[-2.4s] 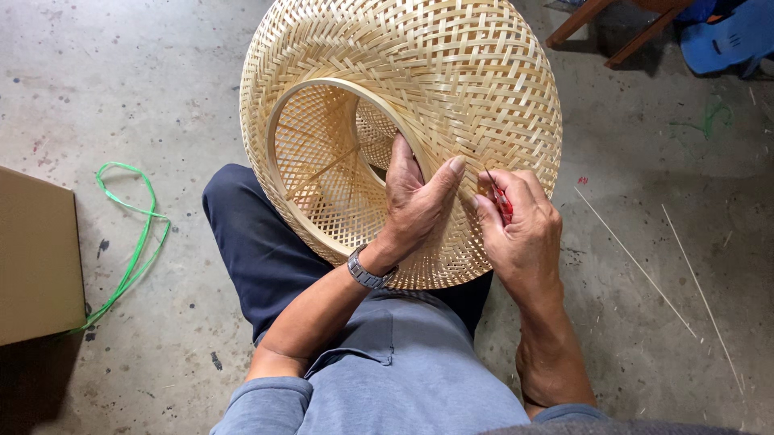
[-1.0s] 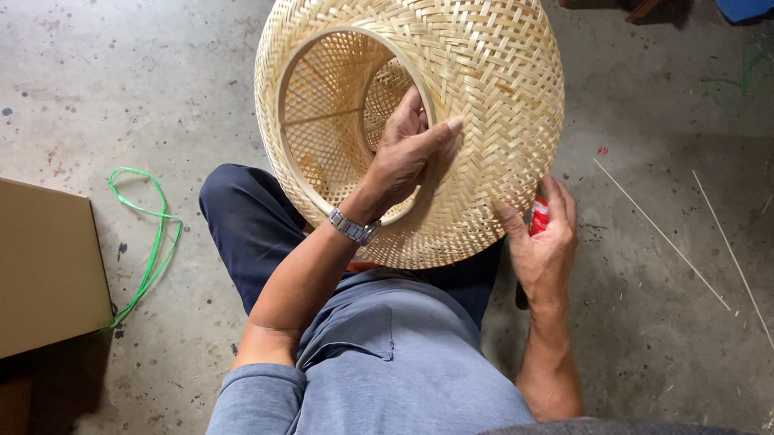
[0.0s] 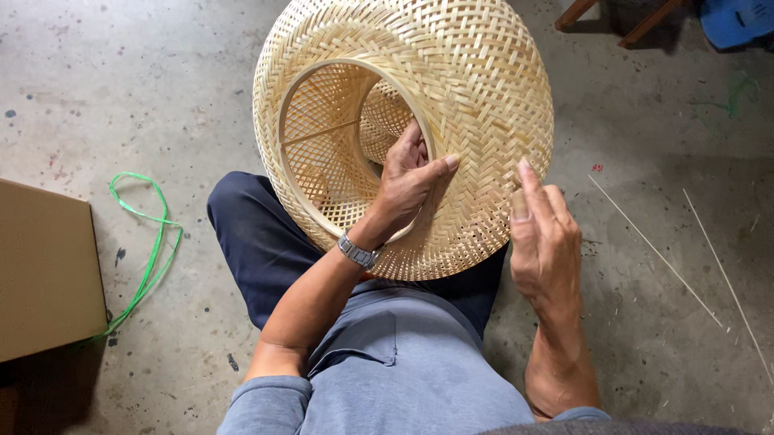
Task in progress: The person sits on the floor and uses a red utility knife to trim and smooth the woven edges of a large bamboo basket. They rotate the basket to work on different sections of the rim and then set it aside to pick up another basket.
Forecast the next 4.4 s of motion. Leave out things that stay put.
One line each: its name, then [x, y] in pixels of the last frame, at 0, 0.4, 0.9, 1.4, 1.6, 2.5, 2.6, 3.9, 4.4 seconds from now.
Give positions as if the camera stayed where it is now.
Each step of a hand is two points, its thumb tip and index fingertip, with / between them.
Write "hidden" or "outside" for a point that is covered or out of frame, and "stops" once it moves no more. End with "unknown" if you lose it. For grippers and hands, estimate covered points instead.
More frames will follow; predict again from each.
woven bamboo basket: [404, 130] [413, 131] [434, 135] [406, 125] stops
red knife with wooden handle: [528, 224] [535, 214] [545, 218] [528, 212] [525, 210] [521, 203] [518, 201] [515, 200] [510, 201]
left hand: [455, 158]/[451, 112] [457, 162]/[463, 138] [464, 154]/[462, 127] [475, 152]/[464, 122] [474, 153]/[464, 124] [471, 149]/[460, 121] [468, 148]/[459, 119] [470, 154]/[455, 121] [467, 151]/[455, 125]
right hand: [520, 202]/[520, 165] [523, 189]/[531, 164] [528, 203]/[533, 185] [511, 207]/[515, 190] [508, 203]/[513, 185] [506, 196]/[512, 173] [501, 196]/[510, 173] [496, 198]/[502, 170] [489, 198]/[501, 169]

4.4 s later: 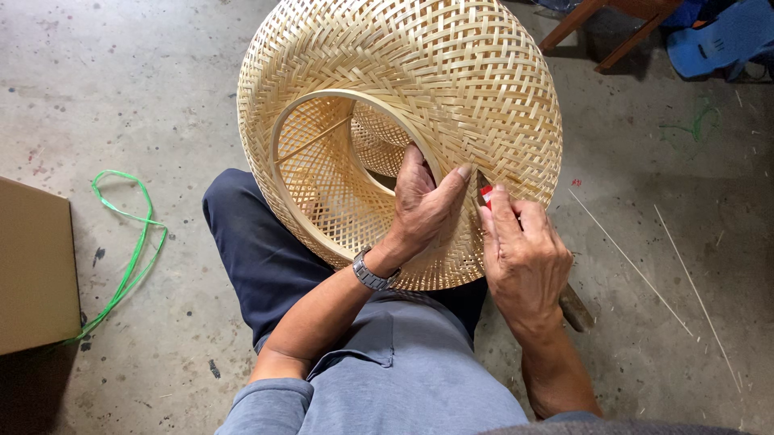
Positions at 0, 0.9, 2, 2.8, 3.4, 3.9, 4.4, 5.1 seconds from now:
woven bamboo basket: [400, 135] [402, 138] [405, 138] [412, 142] [415, 146] [414, 144] [416, 145] [405, 140]
red knife with wooden handle: [503, 219] [507, 229] [505, 219] [520, 225] [516, 221] [529, 219] [539, 219] [534, 204]
right hand: [482, 214]/[496, 187] [476, 225]/[495, 195] [476, 201]/[491, 182] [502, 220]/[512, 204] [497, 216]/[504, 198] [506, 209]/[511, 198] [511, 211]/[515, 200] [525, 200]/[526, 183]

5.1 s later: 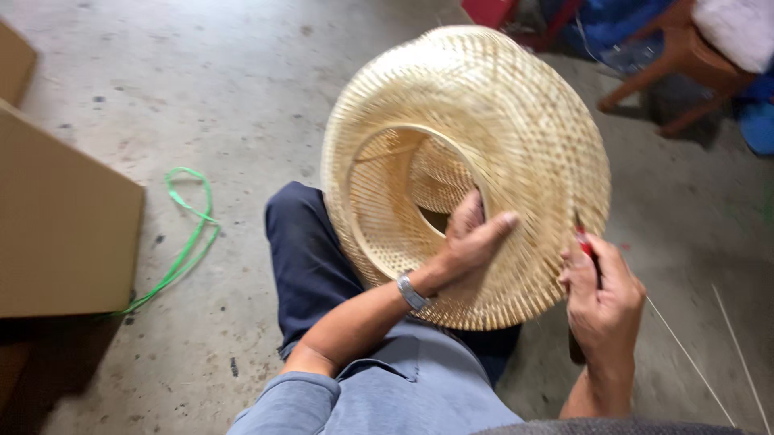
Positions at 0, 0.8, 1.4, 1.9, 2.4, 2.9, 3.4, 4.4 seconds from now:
woven bamboo basket: [466, 179] [469, 191] [470, 191] [476, 188] [479, 187] [480, 185] [476, 180] [469, 181]
red knife with wooden handle: [587, 256] [566, 274] [564, 284] [580, 290] [570, 289] [561, 281] [564, 275] [557, 274]
left hand: [513, 215]/[514, 187] [502, 215]/[508, 204] [502, 219]/[509, 204] [508, 209]/[515, 193] [504, 205]/[512, 192] [514, 210]/[520, 191] stops
right hand: [578, 251]/[581, 235] [572, 263]/[557, 266] [576, 275]/[559, 278] [576, 284]/[575, 270] [561, 285]/[567, 262] [550, 280]/[558, 252] [551, 277]/[558, 250] [541, 268]/[548, 239]

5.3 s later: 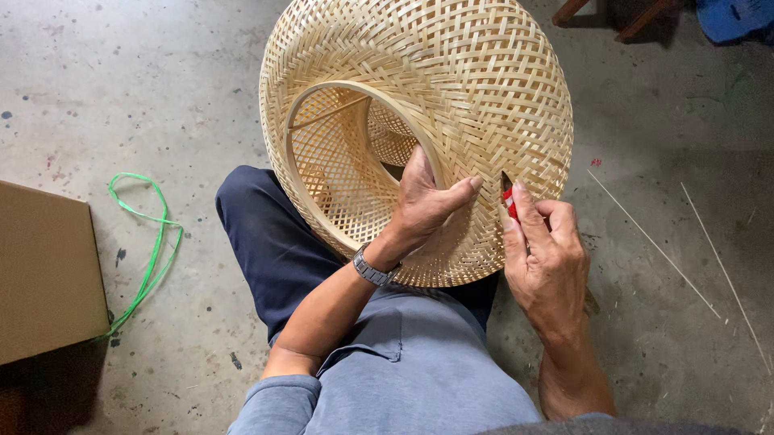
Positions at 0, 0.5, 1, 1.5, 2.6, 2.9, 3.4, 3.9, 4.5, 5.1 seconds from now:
red knife with wooden handle: [519, 214] [515, 216] [519, 222] [515, 216] [507, 212] [515, 211] [559, 207] [543, 219] [530, 244] [557, 245]
left hand: [477, 180]/[461, 137] [476, 183]/[460, 139] [478, 186]/[461, 146] [477, 187]/[462, 148] [462, 166]/[454, 142] [443, 150]/[451, 131] [447, 140]/[450, 111] [435, 131]/[448, 117] [429, 160]/[444, 152] [435, 157]/[452, 140]
right hand: [504, 221]/[516, 185] [503, 222]/[511, 188] [492, 214]/[500, 184] [488, 206]/[494, 183] [488, 196]/[491, 180] [489, 196]/[497, 183] [553, 191]/[554, 161] [552, 207]/[546, 178] [544, 227]/[532, 203] [569, 228]/[567, 202]

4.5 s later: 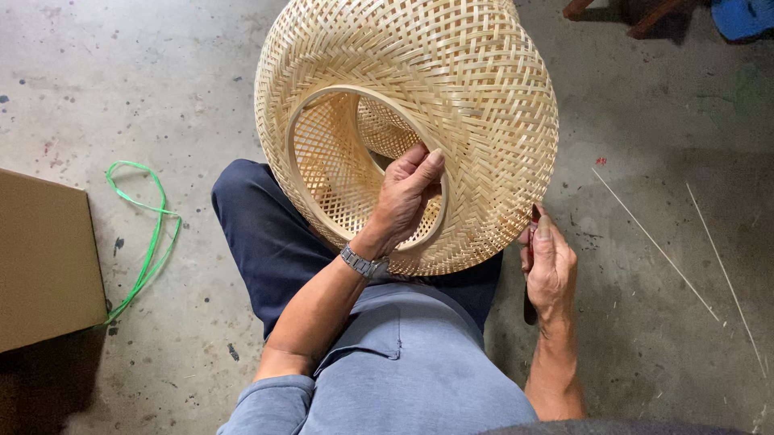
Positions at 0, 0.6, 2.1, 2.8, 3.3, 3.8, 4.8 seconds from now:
woven bamboo basket: [406, 128] [427, 133] [412, 130] [415, 128] [410, 131] [422, 131] [416, 127]
red knife with wooden handle: [532, 244] [559, 245] [534, 218] [526, 216] [523, 217] [529, 217] [513, 205]
left hand: [433, 157]/[448, 149] [440, 154]/[457, 137] [464, 156]/[458, 130] [466, 156]/[464, 128] [466, 158]/[464, 131] [471, 173]/[461, 137] [472, 172]/[461, 137]
right hand: [547, 227]/[535, 203] [572, 229]/[570, 202] [517, 212]/[525, 188] [501, 203]/[509, 182] [500, 203]/[506, 176] [511, 215]/[527, 184] [486, 192]/[495, 167]

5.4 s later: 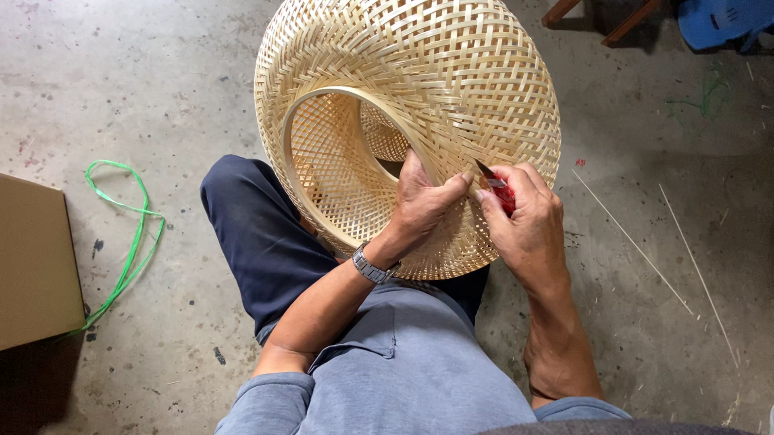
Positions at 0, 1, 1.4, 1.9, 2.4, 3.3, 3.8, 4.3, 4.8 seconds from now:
woven bamboo basket: [408, 129] [413, 127] [407, 127] [402, 126] [399, 125] [405, 124] [390, 123] [419, 130] [418, 127]
red knife with wooden handle: [504, 197] [542, 205] [528, 212] [525, 209] [523, 210] [510, 185] [550, 195] [533, 215] [524, 217]
left hand: [467, 175]/[456, 142] [456, 157]/[454, 135] [458, 157]/[462, 137] [459, 159]/[465, 140] [454, 155]/[456, 137] [457, 158]/[460, 139] [452, 116]/[445, 114] [460, 151]/[466, 133] [474, 168]/[477, 153]
right hand: [479, 190]/[490, 169] [526, 190]/[527, 176] [499, 200]/[509, 183] [497, 192]/[509, 184] [493, 195]/[500, 179] [480, 177]/[487, 154] [531, 180]/[529, 164] [521, 210]/[528, 187] [504, 209]/[512, 196]

